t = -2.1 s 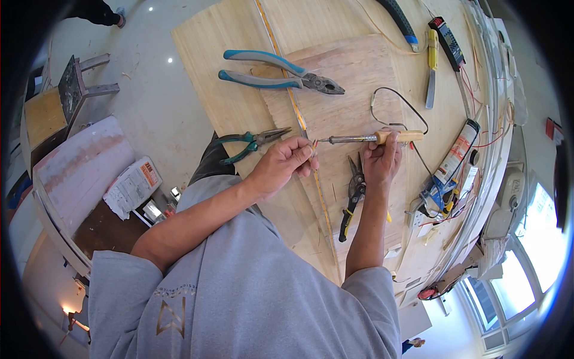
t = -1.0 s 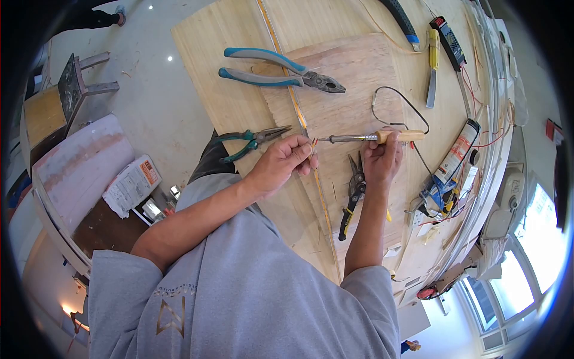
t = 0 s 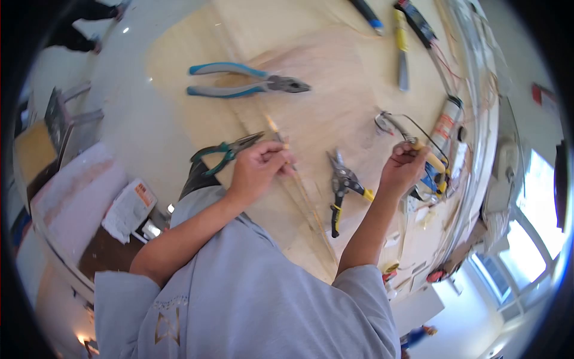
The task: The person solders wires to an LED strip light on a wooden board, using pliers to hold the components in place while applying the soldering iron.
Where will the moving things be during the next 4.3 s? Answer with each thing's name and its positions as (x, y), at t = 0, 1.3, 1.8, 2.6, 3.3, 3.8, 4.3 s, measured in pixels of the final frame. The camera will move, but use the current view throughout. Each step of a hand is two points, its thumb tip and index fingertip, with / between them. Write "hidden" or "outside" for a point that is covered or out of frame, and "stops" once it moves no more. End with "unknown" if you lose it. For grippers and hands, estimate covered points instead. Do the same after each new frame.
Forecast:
soldering iron with wooden handle: (412, 141) (410, 149) (402, 141) (385, 151) (381, 148) stops
left hand: (285, 152)/(288, 150) (290, 149)/(289, 150) (288, 149)/(288, 149) (287, 150)/(288, 149) (287, 149)/(289, 149) (287, 149)/(289, 149) (280, 164)/(280, 157)
right hand: (430, 150)/(415, 145) (426, 158)/(417, 153) (419, 148)/(407, 144) (404, 153)/(392, 149) (399, 149)/(389, 146) stops

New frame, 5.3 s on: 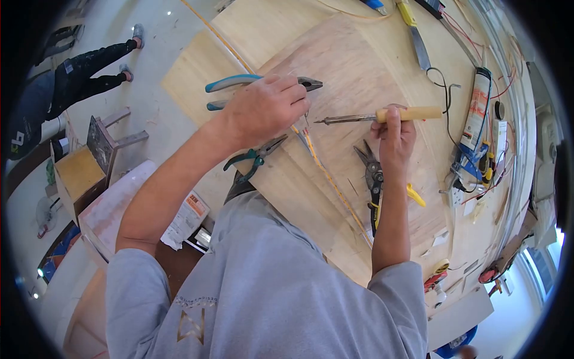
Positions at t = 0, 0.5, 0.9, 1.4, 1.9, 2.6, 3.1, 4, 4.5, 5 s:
soldering iron with wooden handle: (375, 117) (365, 114) (363, 113) (364, 113) (364, 113) (365, 112) (365, 112) (425, 101) (410, 92) (417, 98)
small coil of solder wire: (305, 108) (301, 115) (300, 117) (300, 118) (300, 116) (302, 118) (301, 112) (373, 117) (361, 111) (270, 112)
left hand: (292, 115)/(303, 104) (289, 118)/(297, 107) (287, 118)/(295, 108) (286, 118)/(293, 107) (287, 118)/(301, 106) (297, 121)/(301, 117) (298, 119)/(304, 111) (391, 121)/(388, 113) (355, 122)/(354, 112) (275, 118)/(279, 114)
right hand: (395, 109)/(386, 110) (381, 102)/(374, 104) stops

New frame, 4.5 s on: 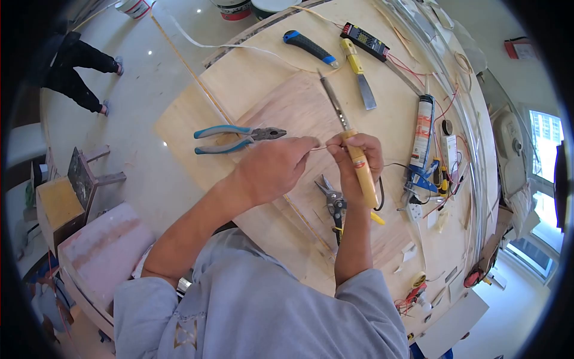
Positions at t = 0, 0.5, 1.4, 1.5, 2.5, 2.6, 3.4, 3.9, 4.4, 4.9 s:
soldering iron with wooden handle: (347, 130) (355, 134) (324, 152) (324, 150) (316, 151) stops
small coil of solder wire: (314, 149) (247, 155) (257, 153) stops
left hand: (309, 157)/(309, 150) (251, 160)/(254, 156) (255, 164)/(261, 160) stops
right hand: (330, 148)/(348, 140) (371, 144)/(363, 130) (344, 138)/(327, 144) (343, 138)/(326, 143) (333, 136)/(317, 144) (333, 135)/(318, 144) (336, 134)/(319, 142) stops

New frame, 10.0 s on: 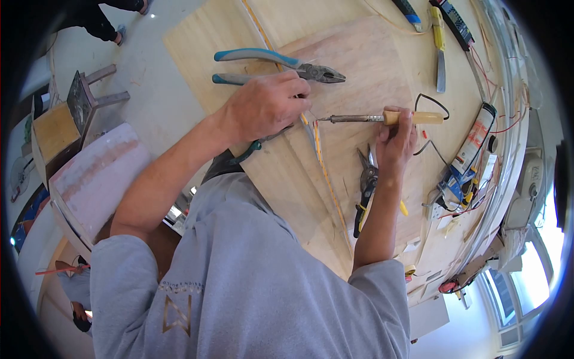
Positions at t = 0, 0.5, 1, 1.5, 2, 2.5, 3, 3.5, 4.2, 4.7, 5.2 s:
small coil of solder wire: (300, 97) (298, 96) (304, 111) (302, 112) (303, 113) stops

